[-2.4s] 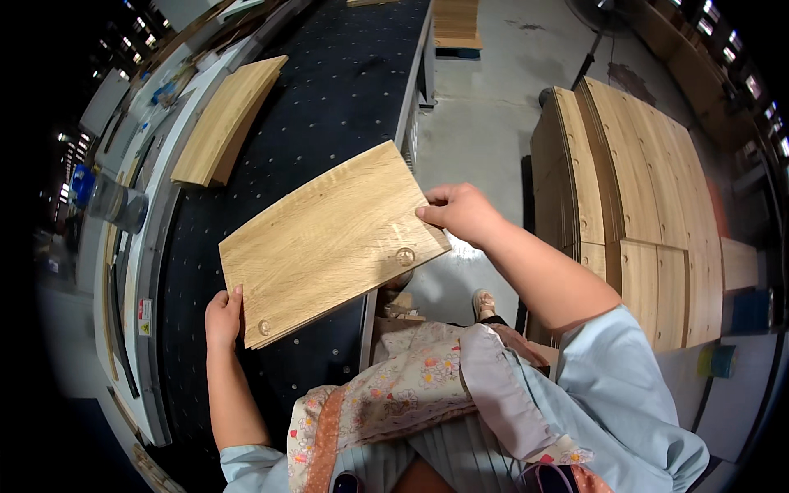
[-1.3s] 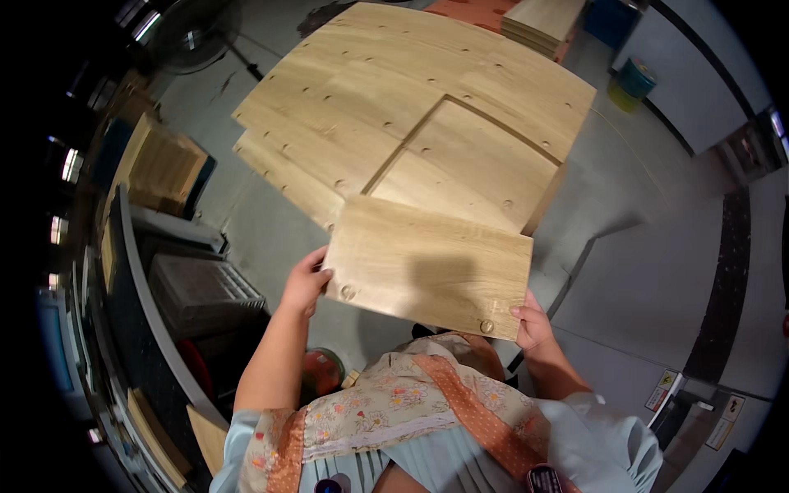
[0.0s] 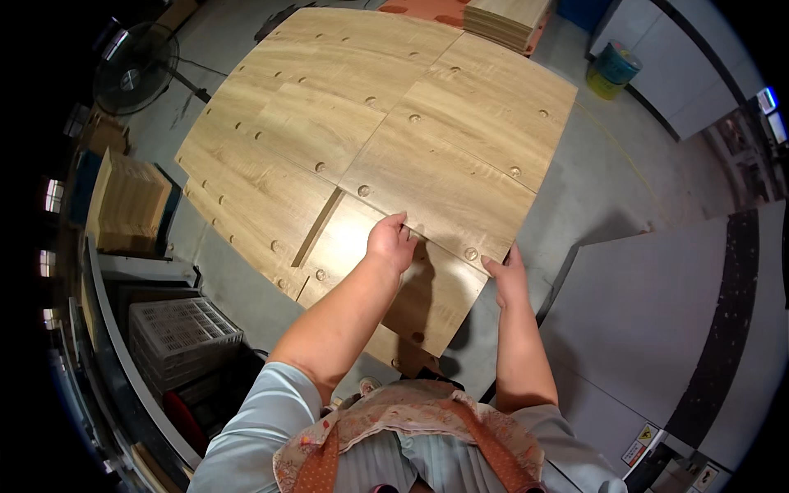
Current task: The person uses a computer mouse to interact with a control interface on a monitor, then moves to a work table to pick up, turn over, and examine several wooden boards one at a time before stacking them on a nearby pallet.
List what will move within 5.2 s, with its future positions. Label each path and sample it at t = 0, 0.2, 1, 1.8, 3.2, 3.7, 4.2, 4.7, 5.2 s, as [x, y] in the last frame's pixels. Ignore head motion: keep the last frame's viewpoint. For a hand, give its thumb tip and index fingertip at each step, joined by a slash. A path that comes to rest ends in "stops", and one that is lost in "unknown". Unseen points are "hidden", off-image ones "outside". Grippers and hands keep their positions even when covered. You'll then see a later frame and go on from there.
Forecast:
light wooden board with drilled holes: outside outside outside outside [407, 315] [401, 256] [395, 263] [374, 246] [374, 246]
left hand: [404, 212]/[399, 217] [398, 214]/[400, 216] [386, 216]/[387, 212] [260, 463]/[263, 455] [224, 467]/[198, 458] [221, 468]/[200, 460] [222, 469]/[203, 462] [223, 469]/[204, 462] [223, 492]/[212, 486]
right hand: [483, 259]/[499, 233] [478, 277]/[496, 248] [485, 273]/[500, 269] [260, 321]/[252, 312] [456, 371]/[463, 341] [450, 307]/[461, 299] [431, 336]/[469, 297] [407, 332]/[403, 290] [387, 298]/[378, 269]

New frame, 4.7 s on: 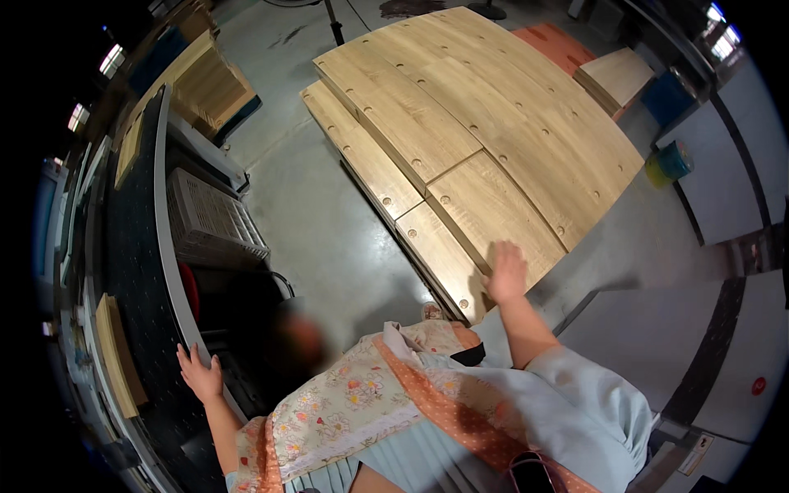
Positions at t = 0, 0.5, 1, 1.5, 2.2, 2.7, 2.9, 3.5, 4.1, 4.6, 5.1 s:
left hand: [211, 361]/[192, 344] [201, 386]/[188, 374] [289, 462]/[268, 452] [299, 476]/[266, 476] [312, 479]/outside [314, 481]/outside [309, 479]/outside outside outside stops
right hand: [484, 280]/[500, 242] [476, 248]/[477, 224] [296, 289]/[282, 264] [191, 379]/[179, 380] [205, 393]/[194, 394] [205, 395]/[194, 395] [210, 394]/[200, 397] [212, 403]/[203, 402] stops

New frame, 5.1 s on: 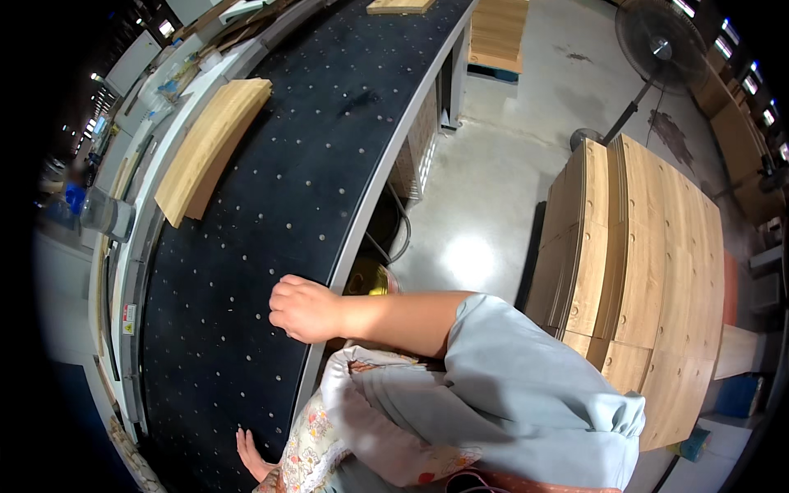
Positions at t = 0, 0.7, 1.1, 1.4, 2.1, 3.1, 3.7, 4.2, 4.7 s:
light wooden board with drilled holes: hidden hidden hidden hidden hidden [152, 442] [152, 442] [150, 340] [158, 355]
left hand: [280, 449]/[244, 430] [272, 446]/[245, 431] [289, 449]/[260, 438] [274, 441]/[256, 435] [263, 447]/[259, 449] [271, 482]/[261, 477] [214, 445]/[199, 436] [177, 383]/[166, 376] [197, 399]/[190, 392]
right hand: [289, 329]/[287, 322] [286, 330]/[283, 323] [294, 318]/[284, 313] [300, 308]/[288, 304] [295, 287]/[287, 281] [318, 233]/[319, 221] [327, 232]/[328, 223] [324, 253]/[321, 247] [315, 267]/[311, 256]

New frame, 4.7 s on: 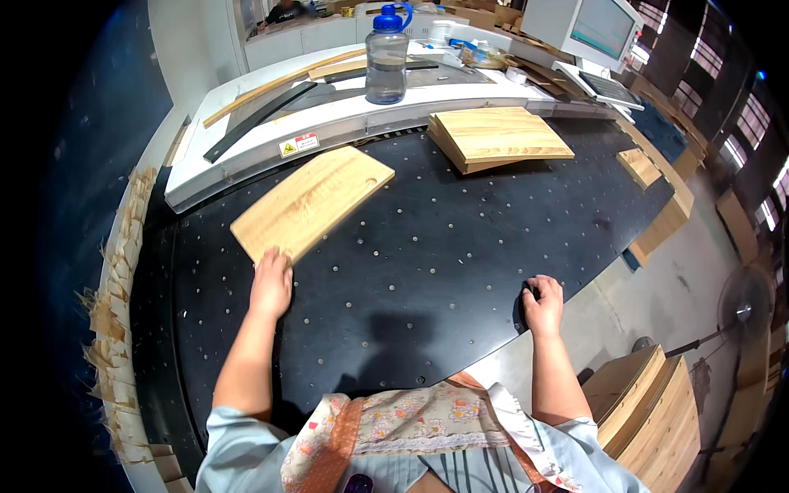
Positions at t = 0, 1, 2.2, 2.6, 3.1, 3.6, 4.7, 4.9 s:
light wooden board with drilled holes: [311, 203] [479, 273] stops
plain light wooden board: [502, 134] [485, 144] [284, 276] [278, 282] [267, 292] [252, 265] [287, 307] [264, 313]
left hand: [286, 272]/[285, 259] [372, 334]/[356, 306] [237, 333]/[211, 305] [275, 347]/[273, 316] [304, 343]/[293, 299] [289, 285]/[281, 246] [381, 322]/[369, 285] [344, 361]/[341, 349]
right hand: [528, 292]/[531, 284] [479, 164]/[478, 164] [335, 288]/[339, 264] [310, 299]/[312, 283] [327, 362]/[313, 352] [407, 373]/[402, 362] [400, 374]/[394, 369] [400, 375]/[395, 371]

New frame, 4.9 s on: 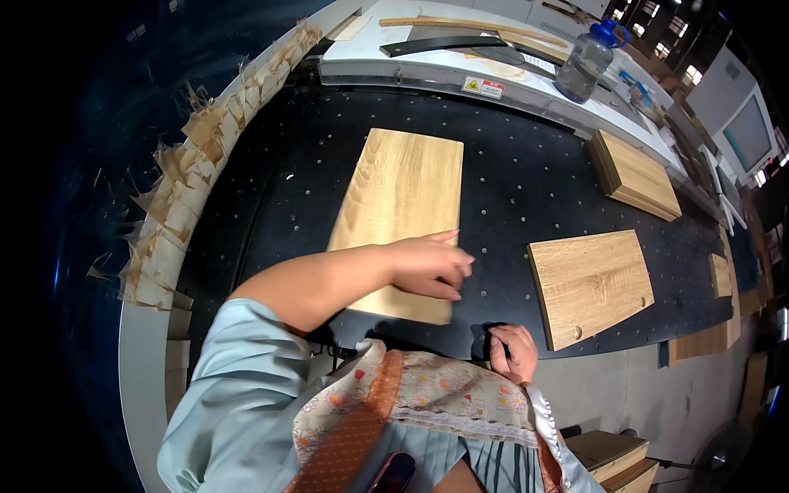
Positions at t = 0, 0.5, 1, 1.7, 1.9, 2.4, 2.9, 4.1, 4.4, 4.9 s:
light wooden board with drilled holes: [593, 285] [593, 285] [593, 285] [593, 285] [593, 285] [593, 285] [593, 285] [629, 336] [631, 384] outside
plain light wooden board: [401, 216] [365, 182] [381, 123] [374, 117] [367, 115] [352, 111] [354, 114] hidden hidden hidden
left hand: [448, 300]/[447, 287] [369, 235]/[366, 193] [408, 169]/[400, 134] [424, 150]/[397, 120] unknown
right hand: [494, 337]/[493, 331] [490, 337]/[489, 331] [492, 340]/[491, 332] [495, 338]/[497, 332] [493, 339]/[496, 333] [496, 336]/[497, 329] [486, 345]/[489, 333] [591, 388]/[595, 366] [581, 450]/[594, 428] outside

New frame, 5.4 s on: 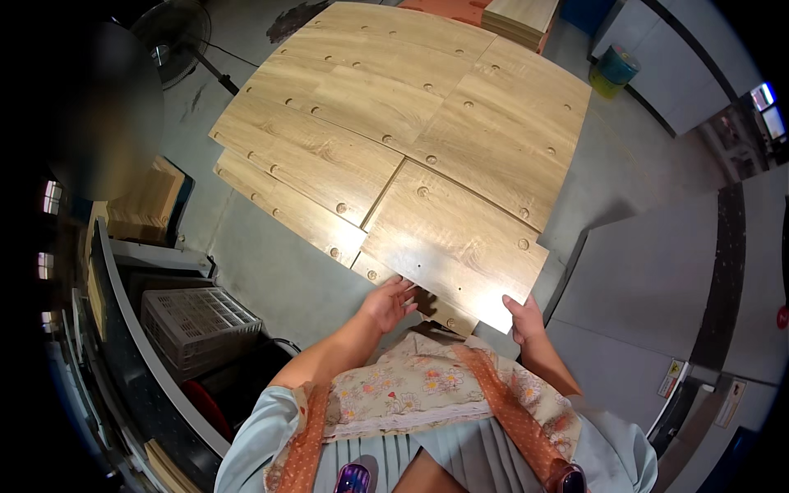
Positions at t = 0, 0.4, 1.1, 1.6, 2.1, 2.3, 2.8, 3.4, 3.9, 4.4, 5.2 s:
light wooden board with drilled holes: [454, 244] [448, 225] [451, 226] [460, 226] [448, 227] [449, 229] [442, 231] stops
left hand: [406, 282]/[410, 273] [403, 261]/[404, 256] [394, 238]/[393, 250] [390, 233]/[391, 242] [393, 230]/[395, 247] [397, 232]/[400, 244] [359, 336]/[354, 326] [227, 446]/[202, 442] [256, 460]/[225, 452] [245, 466]/[216, 453] [236, 465]/[212, 451]
right hand: [504, 299]/[509, 285] [498, 288]/[509, 273] [492, 307]/[517, 282] [492, 289]/[520, 271] [527, 216]/[532, 224] [532, 216]/[538, 226] [532, 220]/[553, 213] [419, 202]/[426, 171] unknown

